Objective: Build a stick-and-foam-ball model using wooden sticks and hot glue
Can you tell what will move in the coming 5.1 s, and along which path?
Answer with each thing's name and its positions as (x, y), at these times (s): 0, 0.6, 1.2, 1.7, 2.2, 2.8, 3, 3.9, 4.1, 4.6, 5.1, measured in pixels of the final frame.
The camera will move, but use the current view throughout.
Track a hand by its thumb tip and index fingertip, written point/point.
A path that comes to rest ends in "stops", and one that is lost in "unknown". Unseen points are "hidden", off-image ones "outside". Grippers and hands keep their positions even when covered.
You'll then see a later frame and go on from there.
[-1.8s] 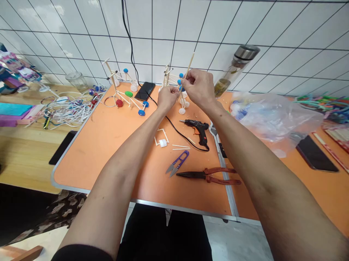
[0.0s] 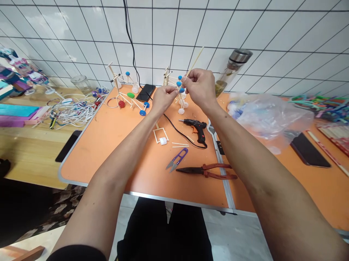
long wooden stick: (189, 72) (196, 109) (197, 124) (202, 121) (192, 110) (188, 107) (185, 102) (174, 92) (176, 92) (192, 104) (192, 106)
red-handled pliers: (204, 170) (204, 170) (204, 170) (204, 170) (204, 170) (222, 171) (218, 140) (193, 124) (190, 125) (186, 126) (186, 127)
left hand: (178, 92)/(177, 95) (182, 125)/(180, 125) (184, 137)/(183, 136) (185, 136)/(182, 134) (179, 129)/(173, 128) (176, 125)/(172, 126) (175, 123)/(171, 124) (172, 113)/(167, 118) (172, 112)/(168, 116) (178, 122)/(174, 124) (179, 123)/(174, 124)
right hand: (178, 76)/(185, 84) (187, 107)/(195, 116) (192, 121)/(198, 129) (193, 120)/(198, 129) (207, 159)/(203, 150) (226, 175)/(220, 167) (211, 152)/(209, 149) (189, 133)/(183, 128) (188, 133)/(182, 127) (189, 138)/(180, 126) (187, 137)/(180, 129)

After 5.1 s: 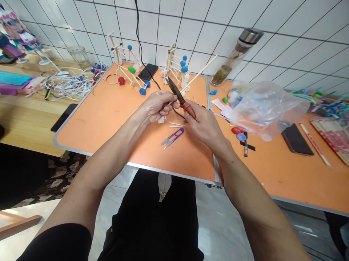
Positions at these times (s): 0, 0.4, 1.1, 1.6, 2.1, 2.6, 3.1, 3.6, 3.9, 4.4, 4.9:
long wooden stick: (193, 80) (191, 82) (190, 85) (190, 86) (190, 86) (196, 83) (195, 86) (172, 102) (173, 103) (174, 110) hidden
red-handled pliers: (184, 104) (184, 104) (184, 105) (184, 105) (185, 105) (187, 106) (186, 106) (173, 114) (170, 118) (174, 121) (180, 120)
left hand: (178, 98)/(173, 99) (179, 98)/(176, 98) (179, 99)/(174, 101) (176, 101)/(174, 102) (176, 101)/(174, 102) (181, 102)/(177, 102) (183, 102)/(177, 103) (167, 81)/(163, 93) (167, 112)/(160, 119) (170, 118)/(164, 125) (167, 117)/(164, 123)
right hand: (185, 113)/(178, 106) (185, 113)/(179, 108) (185, 114)/(179, 108) (185, 114)/(180, 108) (186, 114)/(180, 109) (186, 111)/(186, 113) (185, 113)/(184, 115) (171, 122)/(175, 128) (170, 124)/(176, 131) (174, 127)/(178, 133) (178, 127)/(182, 134)

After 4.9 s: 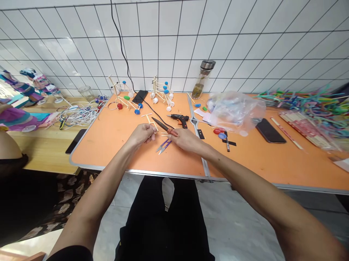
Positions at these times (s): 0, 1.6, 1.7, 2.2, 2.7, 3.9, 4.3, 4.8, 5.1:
long wooden stick: hidden (181, 101) (181, 102) (176, 116) (170, 128) stops
red-handled pliers: (169, 130) (183, 152) stops
short wooden stick piece: (153, 133) (145, 102) (145, 101) (144, 100) (145, 101) (160, 94) (163, 95) stops
left hand: (158, 129)/(155, 134) (149, 103)/(149, 105) (148, 103)/(149, 105) (148, 99)/(146, 104) (148, 101)/(148, 106) (161, 96)/(160, 97) (163, 97)/(163, 98) stops
right hand: (168, 135)/(173, 141) (183, 106)/(184, 101) (184, 106)/(185, 100) (183, 120)/(177, 118) (178, 133)/(176, 132) (177, 127)/(174, 129) stops

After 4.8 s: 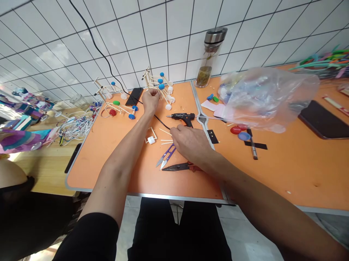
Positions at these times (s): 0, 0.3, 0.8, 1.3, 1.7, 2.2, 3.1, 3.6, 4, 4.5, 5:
short wooden stick piece: (158, 91) (159, 91) (159, 91) (159, 91) (156, 96) (176, 120) (186, 123) (183, 128) (178, 140) (180, 135) (173, 134)
pair of short wooden sticks: (167, 142) (167, 142) (167, 142) (167, 142) (167, 142) (167, 142) (172, 143) (170, 133) (168, 136) (169, 129) (160, 123)
left hand: (159, 93)/(159, 95) (160, 93)/(160, 94) (160, 94)/(160, 96) (160, 95)/(160, 96) (158, 93)/(156, 96) (179, 122)/(175, 128) (166, 140)/(168, 143) (163, 138)/(165, 134) (163, 140)/(164, 132) (172, 133)/(166, 125) (170, 119)/(169, 121)
right hand: (178, 134)/(176, 136) (177, 135)/(175, 137) (176, 136)/(175, 137) (176, 135)/(175, 137) (177, 132)/(175, 133) (172, 115)/(179, 116) (185, 113)/(185, 114) (174, 118)/(180, 116) (171, 132)/(172, 135) (172, 124)/(176, 128) (167, 122)/(173, 125)

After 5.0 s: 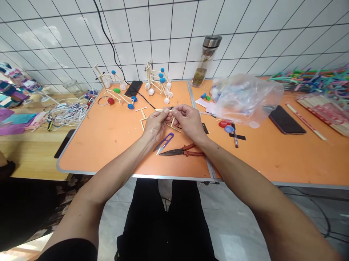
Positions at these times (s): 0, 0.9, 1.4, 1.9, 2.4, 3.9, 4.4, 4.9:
short wooden stick piece: (173, 121) (177, 110) (177, 111) (178, 109) (180, 107) (175, 110) (176, 110) (174, 114)
left hand: (171, 108)/(169, 109) (180, 114)/(177, 115) (177, 113)/(174, 113) (178, 115)/(174, 114) (171, 108)/(169, 111) (170, 107)/(168, 110) (170, 106)/(168, 109) (164, 104)/(161, 109)
right hand: (168, 109)/(173, 113) (171, 107)/(176, 101) (171, 109)/(176, 101) (173, 107)/(177, 106) (176, 102)/(179, 104) (168, 114)/(173, 114) stops

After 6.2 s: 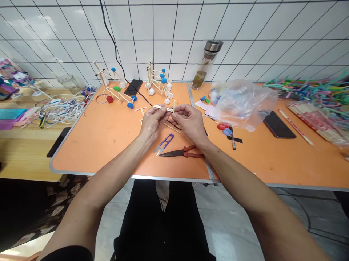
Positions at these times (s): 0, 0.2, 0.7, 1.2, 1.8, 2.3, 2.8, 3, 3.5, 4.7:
left hand: (168, 106)/(164, 107) (167, 105)/(163, 106) (169, 104)/(165, 106) (169, 105)/(163, 108) (171, 105)/(166, 109) (171, 104)/(167, 108) (170, 102)/(164, 108) (170, 103)/(164, 109) (170, 103)/(165, 109) (174, 104)/(171, 112)
right hand: (169, 114)/(174, 111) (169, 113)/(173, 112) (169, 113)/(174, 114) (170, 109)/(174, 113) (171, 109)/(175, 114) (172, 108)/(175, 114) (170, 109)/(174, 112) (170, 110)/(174, 112) (172, 108)/(174, 112) (178, 104)/(180, 110)

